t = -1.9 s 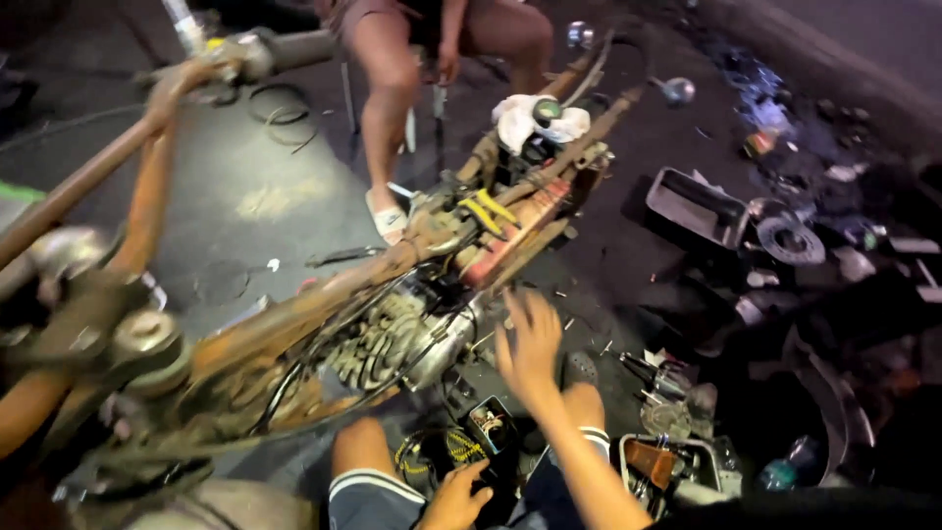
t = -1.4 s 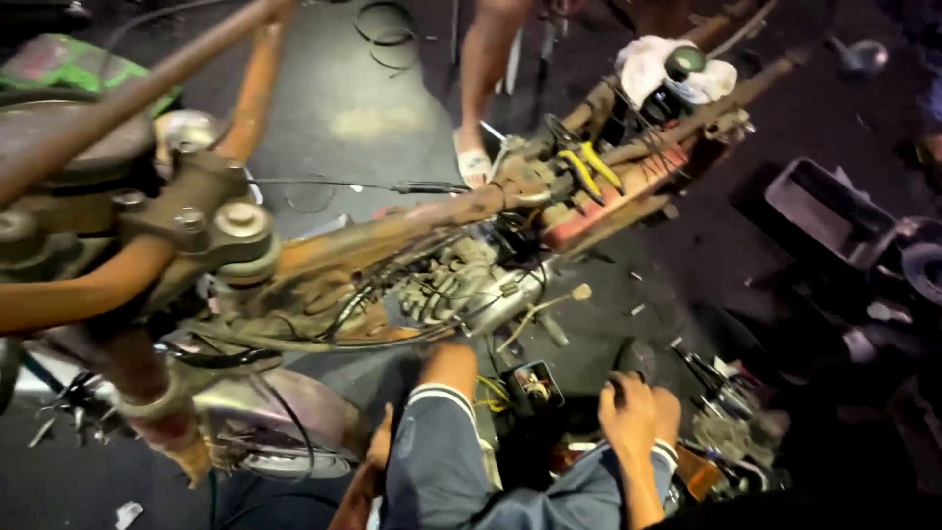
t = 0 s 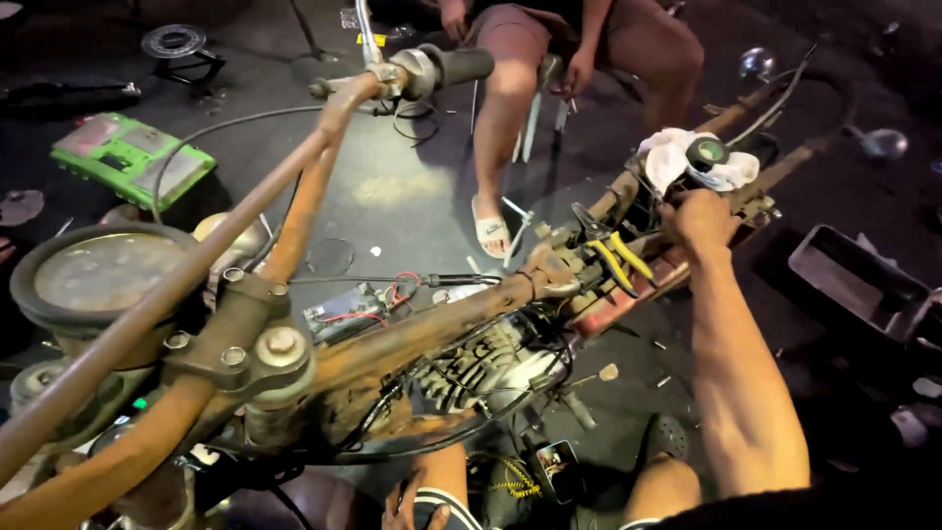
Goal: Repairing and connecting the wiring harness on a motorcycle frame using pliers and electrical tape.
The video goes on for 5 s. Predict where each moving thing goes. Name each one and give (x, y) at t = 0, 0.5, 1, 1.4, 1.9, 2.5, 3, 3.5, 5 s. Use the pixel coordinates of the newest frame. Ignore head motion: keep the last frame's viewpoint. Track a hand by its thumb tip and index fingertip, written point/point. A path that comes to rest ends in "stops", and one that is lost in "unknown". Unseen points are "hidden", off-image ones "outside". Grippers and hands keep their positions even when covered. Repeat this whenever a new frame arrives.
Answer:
short black wire piece: hidden (713, 188) (605, 390) outside (524, 525) (539, 497) (446, 379) (435, 373) (428, 413)
left hand: (445, 505)/(420, 471) (445, 499)/(420, 467) outside/(521, 523) outside (340, 489)/(333, 478) (286, 467)/(293, 471) (398, 465)/(398, 448) (429, 448)/(410, 420) (437, 483)/(430, 483)
right hand: (660, 207)/(668, 208) (710, 197)/(709, 205) outside outside (547, 519)/(542, 513) (547, 507)/(542, 501) (454, 386)/(464, 358) (449, 384)/(446, 364) (416, 415)/(423, 400)

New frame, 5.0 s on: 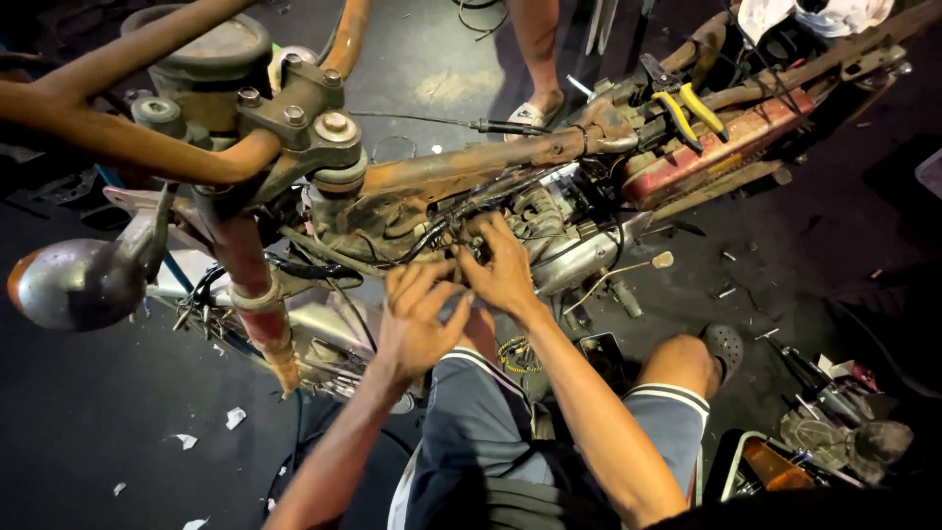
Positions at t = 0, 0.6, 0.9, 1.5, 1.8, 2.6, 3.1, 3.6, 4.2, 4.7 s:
short black wire piece: (464, 247) (472, 248) (483, 257) (502, 249) (468, 266) (478, 272) (457, 247) (453, 238) (483, 245) (486, 242)
left hand: (465, 294)/(459, 292) (454, 274)/(454, 253) (465, 266)/(463, 253) (464, 266)/(462, 253) (463, 270)/(450, 253) (467, 283)/(462, 280) (474, 295)/(464, 277) (473, 301)/(465, 287) (474, 294)/(472, 280) (457, 271)/(453, 255)
right hand: (453, 247)/(460, 236) (474, 254)/(474, 256) (480, 265)/(473, 267) (500, 256)/(492, 233) (470, 272)/(466, 265) (476, 281)/(472, 277) (445, 258)/(451, 245) (435, 261)/(440, 255) (453, 256)/(455, 239) (458, 255)/(460, 240)

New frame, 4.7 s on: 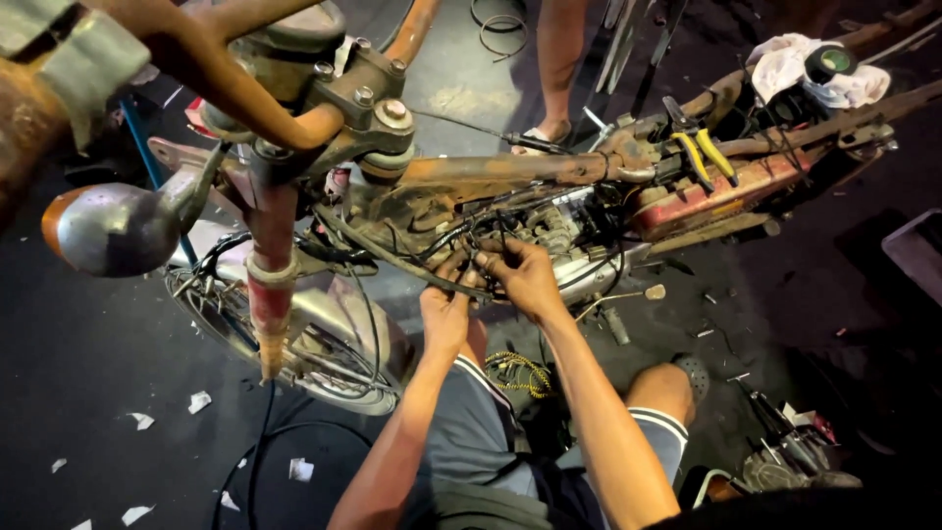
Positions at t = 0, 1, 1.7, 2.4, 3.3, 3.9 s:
short black wire piece: (503, 247) (512, 269) (512, 267) (513, 268) (505, 269) (514, 265)
left hand: (471, 271)/(469, 256) (467, 261)/(474, 262) (460, 258)/(466, 258) (466, 259)/(457, 246) (463, 264)/(466, 240) (502, 275)/(481, 241)
right hand: (475, 256)/(478, 243) (489, 274)/(492, 232) (494, 277)/(494, 236) (492, 274)/(488, 243) (480, 282)/(478, 261) (500, 271)/(492, 255)

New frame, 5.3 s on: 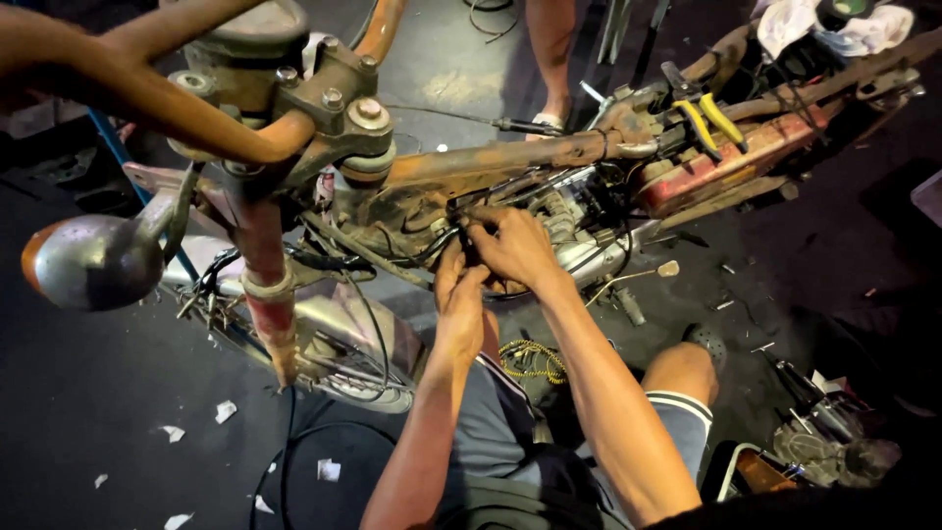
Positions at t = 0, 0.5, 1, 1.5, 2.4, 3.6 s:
black wiring harness: (445, 237) (447, 235) (448, 235) (449, 234) (448, 233) (464, 222)
left hand: (483, 268)/(464, 238) (481, 267)/(466, 235) (481, 269)/(466, 236) (486, 272)/(464, 236) (493, 281)/(459, 260) (489, 285)/(465, 248)
right hand: (470, 226)/(465, 222) (472, 236)/(459, 225) (486, 194)/(485, 182) (423, 149)/(447, 167) (428, 147)/(444, 162) (430, 132)/(459, 148)

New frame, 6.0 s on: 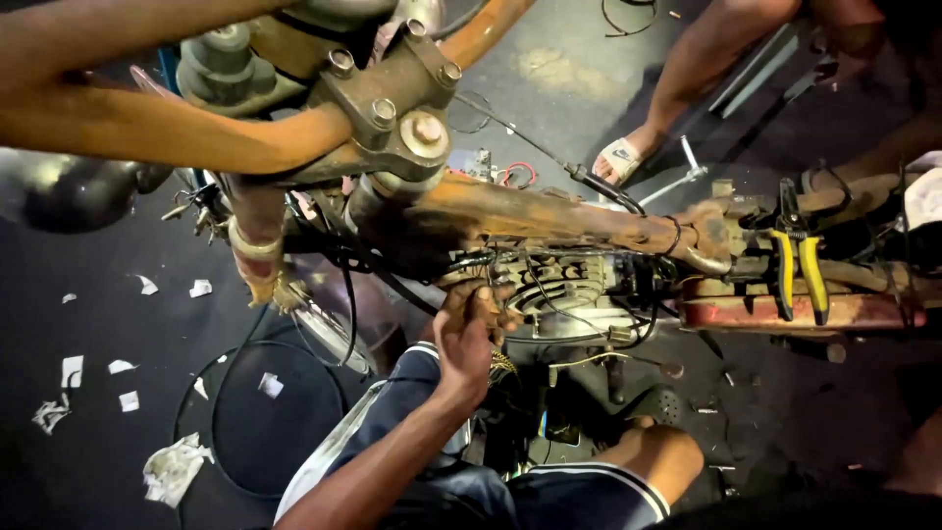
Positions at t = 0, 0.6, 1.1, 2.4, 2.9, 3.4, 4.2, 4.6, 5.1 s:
black electrical tape roll with green core: hidden (695, 331) (528, 337) (525, 346) (522, 337) (505, 339) hidden hidden (532, 449)
left hand: (479, 296)/(490, 286) (478, 301)/(476, 291) (486, 317)/(489, 288) (477, 301)/(479, 303) (470, 286)/(462, 282) (480, 312)/(483, 299) (489, 304)/(501, 313) (489, 305)/(488, 300) (481, 304)/(490, 299)
right hand: (941, 196)/(931, 181) (704, 315)/(682, 290) (508, 300)/(499, 282) (517, 315)/(517, 304) (496, 296)/(488, 283) (500, 312)/(508, 308) (481, 373)/(494, 375) (516, 427)/(503, 402) (532, 409)/(533, 420)

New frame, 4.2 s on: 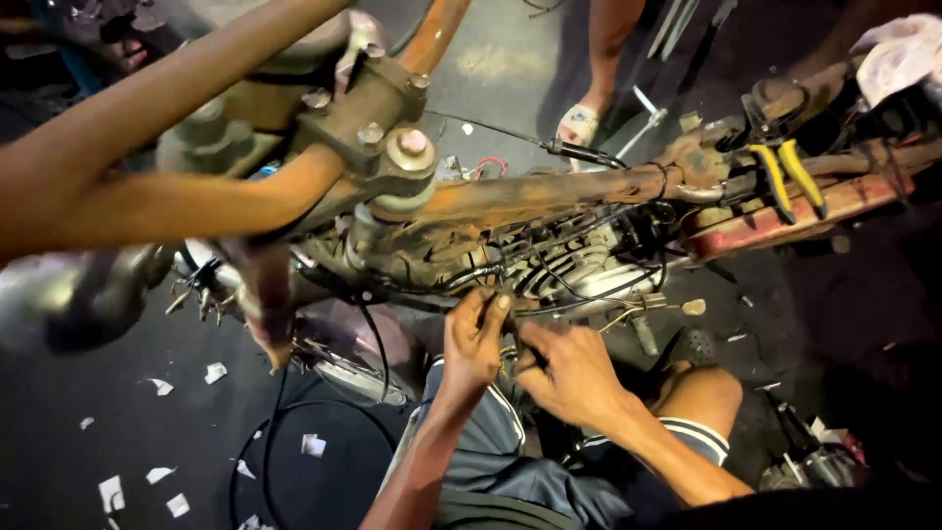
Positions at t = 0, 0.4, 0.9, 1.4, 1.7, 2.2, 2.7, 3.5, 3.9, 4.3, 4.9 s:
black electrical tape roll with green core: hidden hidden (588, 421) (592, 423) (602, 440) (599, 437) (619, 422) (572, 411) (582, 281) (528, 262) (537, 261)
short black wire piece: hidden hidden hidden (616, 386) (638, 402) (649, 398) (659, 393) hidden hidden hidden hidden
left hand: (506, 293)/(520, 298) (505, 295)/(503, 291) (498, 296)/(505, 290) (504, 293)/(497, 292) (547, 354)/(528, 320) (548, 393)/(535, 395) (567, 426)/(548, 423) (537, 397)/(539, 402) (504, 297)/(483, 273) (508, 292)/(476, 284) (500, 296)/(497, 275)
right hand: (519, 361)/(531, 360) (566, 404)/(546, 384) (575, 383)/(579, 393) (586, 388)/(583, 358) (600, 409)/(589, 369) (604, 396)/(583, 361) (639, 388)/(620, 351) (551, 418)/(551, 393) (574, 296)/(580, 264) (530, 284)/(529, 247) (533, 284)/(534, 236)

